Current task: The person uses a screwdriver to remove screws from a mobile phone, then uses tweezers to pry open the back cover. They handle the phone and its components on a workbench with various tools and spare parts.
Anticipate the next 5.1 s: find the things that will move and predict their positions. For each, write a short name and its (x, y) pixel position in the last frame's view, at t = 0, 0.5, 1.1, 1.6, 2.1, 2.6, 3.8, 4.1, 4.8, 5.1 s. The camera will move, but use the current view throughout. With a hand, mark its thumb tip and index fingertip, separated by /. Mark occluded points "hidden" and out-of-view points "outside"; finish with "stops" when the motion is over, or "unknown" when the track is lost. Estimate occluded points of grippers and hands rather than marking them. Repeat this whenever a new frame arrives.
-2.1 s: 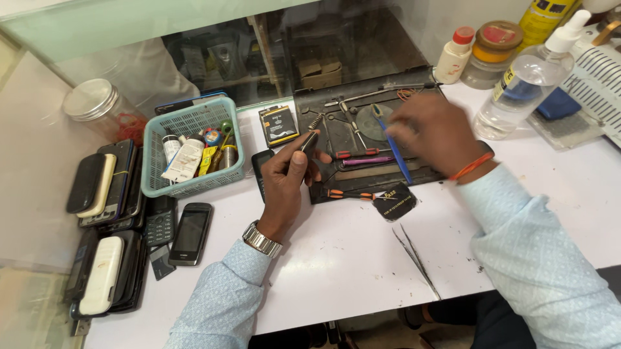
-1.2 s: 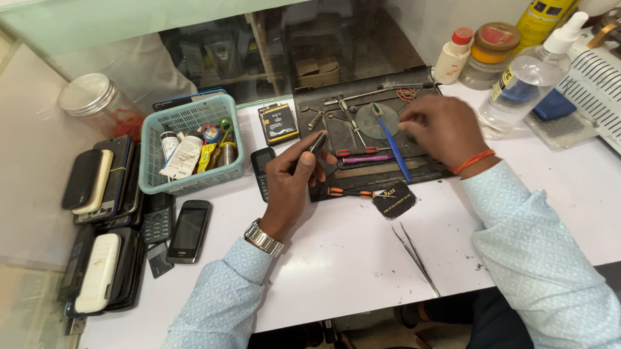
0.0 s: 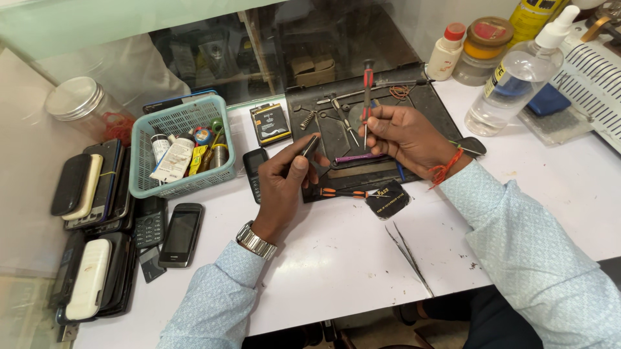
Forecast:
black keypad phone under repair: (309, 151) (309, 151) (307, 153) (308, 153) (292, 147) (298, 145) (327, 174) (327, 179) stops
red and black screwdriver: (368, 94) (361, 102) (339, 145) (356, 105) (360, 103) (341, 147) stops
metal tweezers: (408, 258) (408, 258) (408, 258) (408, 258) (408, 258) (408, 258) (381, 136) (368, 164) (364, 180) (363, 181)
left hand: (306, 157)/(318, 137) (308, 158)/(318, 138) (306, 161)/(317, 139) (307, 159)/(317, 138) (283, 146)/(301, 130) (292, 150)/(307, 131) (341, 188)/(344, 150) (345, 196)/(345, 156) (345, 201)/(349, 161) (344, 201)/(348, 163)
right hand: (372, 121)/(364, 125) (366, 128)/(361, 129) (355, 156)/(359, 148) (372, 126)/(371, 108) (375, 123)/(375, 108) (362, 153)/(362, 141) (392, 130)/(382, 141) (378, 165)/(370, 166) (368, 178)/(366, 183) (369, 177)/(368, 182)

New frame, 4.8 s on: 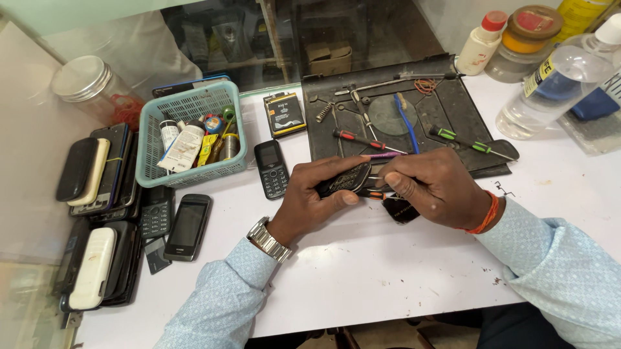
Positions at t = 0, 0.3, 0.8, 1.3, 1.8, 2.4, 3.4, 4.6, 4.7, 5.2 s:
black keypad phone under repair: (344, 180) (344, 181) (349, 192) (340, 180) (344, 192) (344, 197) (340, 180) (342, 190) stops
metal tweezers: (383, 182) (382, 182) (387, 190) (377, 180) (379, 194) (379, 198) (371, 180) (378, 190) stops
left hand: (360, 202)/(366, 159) (359, 201)/(365, 161) (364, 214)/(374, 179) (357, 196)/(361, 165) (361, 217)/(365, 179) (362, 225)/(362, 184) (362, 203)/(352, 162) (354, 207)/(361, 177) stops
right hand: (387, 178)/(383, 183) (387, 177)/(385, 182) (386, 191)/(395, 198) (377, 179)/(382, 184) (382, 196)/(395, 196) (387, 203)/(397, 198) (373, 180)/(372, 175) (377, 188)/(376, 186) (378, 189)/(377, 190) (383, 185)/(381, 189)

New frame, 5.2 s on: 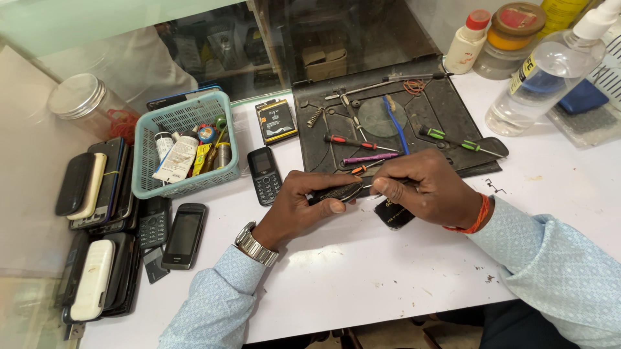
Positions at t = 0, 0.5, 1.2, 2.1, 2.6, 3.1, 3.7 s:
metal tweezers: (373, 189) (373, 190) (373, 188) (372, 195) (371, 196) (372, 205) (372, 202)
left hand: (347, 210)/(357, 178) (348, 210)/(356, 181) (346, 210)/(357, 179) (349, 213)/(358, 183) (351, 215)/(358, 183) (354, 223)/(360, 190) (354, 226)/(357, 189)
right hand: (376, 187)/(374, 191) (373, 188)/(372, 192) (375, 186)/(374, 190) (374, 196)/(380, 198) (371, 196)/(376, 198) (373, 207)/(375, 204) (371, 205)/(376, 216)

